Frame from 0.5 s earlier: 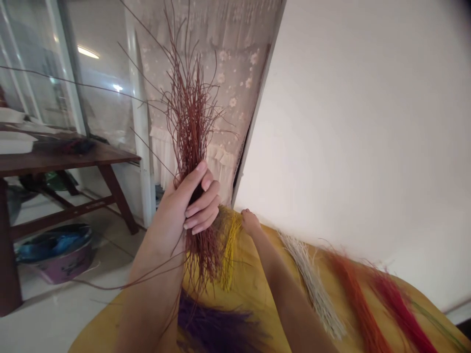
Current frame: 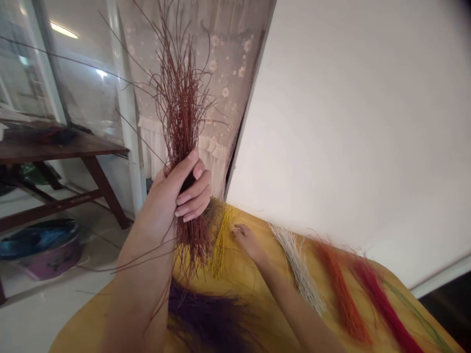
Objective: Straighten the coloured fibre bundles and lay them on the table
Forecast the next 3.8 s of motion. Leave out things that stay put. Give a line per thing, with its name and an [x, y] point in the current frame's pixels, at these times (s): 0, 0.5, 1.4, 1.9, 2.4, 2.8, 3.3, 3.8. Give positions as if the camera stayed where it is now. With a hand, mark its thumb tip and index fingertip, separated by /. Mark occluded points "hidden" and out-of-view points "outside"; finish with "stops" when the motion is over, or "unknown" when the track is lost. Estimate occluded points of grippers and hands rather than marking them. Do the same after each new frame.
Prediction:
reddish-brown fibre bundle: hidden hidden [272, 192] [281, 212] [273, 209] [263, 217] [241, 203] [233, 198]
right hand: [231, 229]/[231, 225] [258, 258]/[259, 261] [264, 237]/[269, 206] [264, 248]/[262, 238] [265, 252]/[269, 258] [253, 265]/[253, 268] [247, 259]/[236, 263] [242, 254]/[239, 254]

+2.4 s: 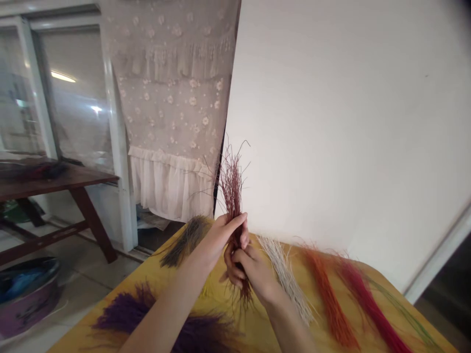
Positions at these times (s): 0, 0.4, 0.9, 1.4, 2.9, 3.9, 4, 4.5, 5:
reddish-brown fibre bundle: [235, 218] [228, 225] [209, 215] [203, 211] hidden [255, 236] [254, 236] [246, 230] [227, 219]
left hand: [252, 212]/[245, 228] [243, 204]/[229, 223] [220, 191]/[208, 214] [205, 190]/[200, 212] unknown
right hand: [232, 257]/[234, 262] [223, 271]/[223, 274] [218, 267]/[209, 272] [214, 263]/[212, 263] [274, 252]/[269, 235] [421, 237]/[411, 223] [368, 225]/[357, 218] [270, 226]/[261, 225] [256, 235]/[249, 245]

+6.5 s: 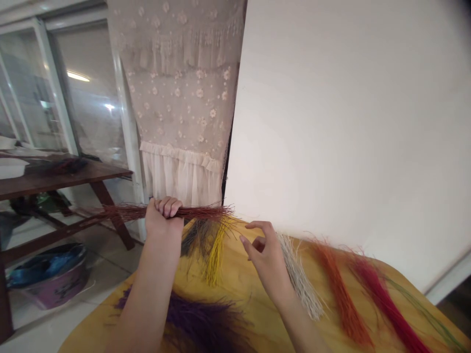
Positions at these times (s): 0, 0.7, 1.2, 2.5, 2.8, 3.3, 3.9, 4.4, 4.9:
reddish-brown fibre bundle: [166, 211] [167, 195] [224, 209] [211, 204] [205, 201] [175, 200] [170, 199] [136, 201] [228, 213]
left hand: [157, 196]/[155, 212] [170, 176]/[164, 197] [239, 190]/[233, 210] [213, 178]/[208, 200] [210, 176]/[209, 204] [176, 177]/[182, 201] [172, 179]/[176, 201] [134, 180]/[142, 197] [237, 194]/[248, 193]
right hand: [240, 238]/[243, 231] [325, 216]/[318, 212] [259, 226]/[249, 225] [247, 239]/[244, 244] [248, 236]/[246, 243] [245, 255]/[241, 258] [238, 246]/[234, 264] [295, 220]/[287, 229] [268, 224]/[259, 235]

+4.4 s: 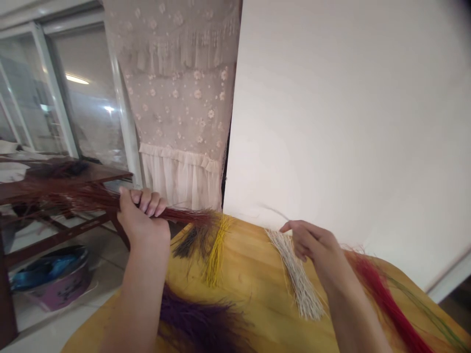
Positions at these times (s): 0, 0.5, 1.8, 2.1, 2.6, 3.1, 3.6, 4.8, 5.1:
reddish-brown fibre bundle: [132, 205] [225, 215] [258, 231] [262, 231] [263, 233] [248, 226] [241, 221] [232, 213] [259, 223]
left hand: [131, 184]/[139, 201] [235, 195]/[246, 195] [279, 214]/[263, 236] [282, 215]/[263, 238] [288, 223]/[269, 244] [271, 211]/[253, 229] [262, 208]/[244, 225] [251, 197]/[258, 211] [280, 216]/[295, 218]
right hand: [292, 221]/[285, 230] [265, 226]/[257, 236] [285, 227]/[279, 225] [300, 219]/[296, 218] [309, 218]/[303, 210] [335, 214]/[326, 212] [351, 213]/[324, 219] [374, 223]/[347, 210] [284, 224]/[279, 247]

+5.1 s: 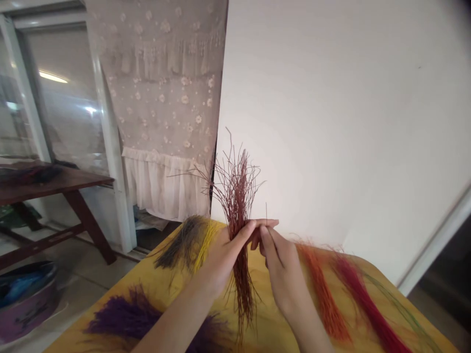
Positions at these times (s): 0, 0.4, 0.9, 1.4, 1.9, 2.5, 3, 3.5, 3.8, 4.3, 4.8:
reddish-brown fibre bundle: [238, 227] [235, 226] [200, 214] [193, 215] [198, 217] [172, 213] [200, 216] [200, 220] [208, 222] [188, 211] [102, 199]
left hand: [257, 221]/[272, 222] [254, 219]/[264, 232] [215, 195]/[215, 207] [201, 195]/[197, 219] [210, 198]/[203, 223] [180, 191]/[178, 214] [214, 194]/[203, 223] [215, 201]/[202, 223] [223, 204]/[209, 230] [197, 191]/[189, 219] [119, 177]/[106, 217]
right hand: [261, 228]/[257, 251] [248, 235]/[240, 242] [235, 241]/[231, 260] [237, 244]/[237, 263] [230, 245]/[242, 268] [261, 228]/[254, 227] [212, 261]/[206, 258] [210, 259]/[215, 281] [215, 262]/[219, 280] [233, 279]/[224, 259] [180, 278]/[175, 281]

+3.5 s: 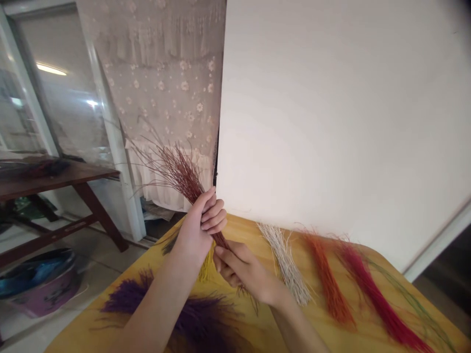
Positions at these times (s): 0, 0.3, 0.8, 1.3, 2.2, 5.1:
reddish-brown fibre bundle: [204, 208] [212, 209] [191, 199] [102, 185] [41, 187] outside
left hand: [219, 189]/[206, 210] [227, 191]/[214, 217] [200, 179]/[192, 207] [118, 163]/[107, 203] [64, 159]/[54, 197] [12, 162]/[17, 203]
right hand: [215, 246]/[221, 267] [220, 248]/[225, 266] [238, 265]/[229, 246] [187, 264]/[182, 267] [167, 273]/[168, 280] [181, 210]/[184, 215]

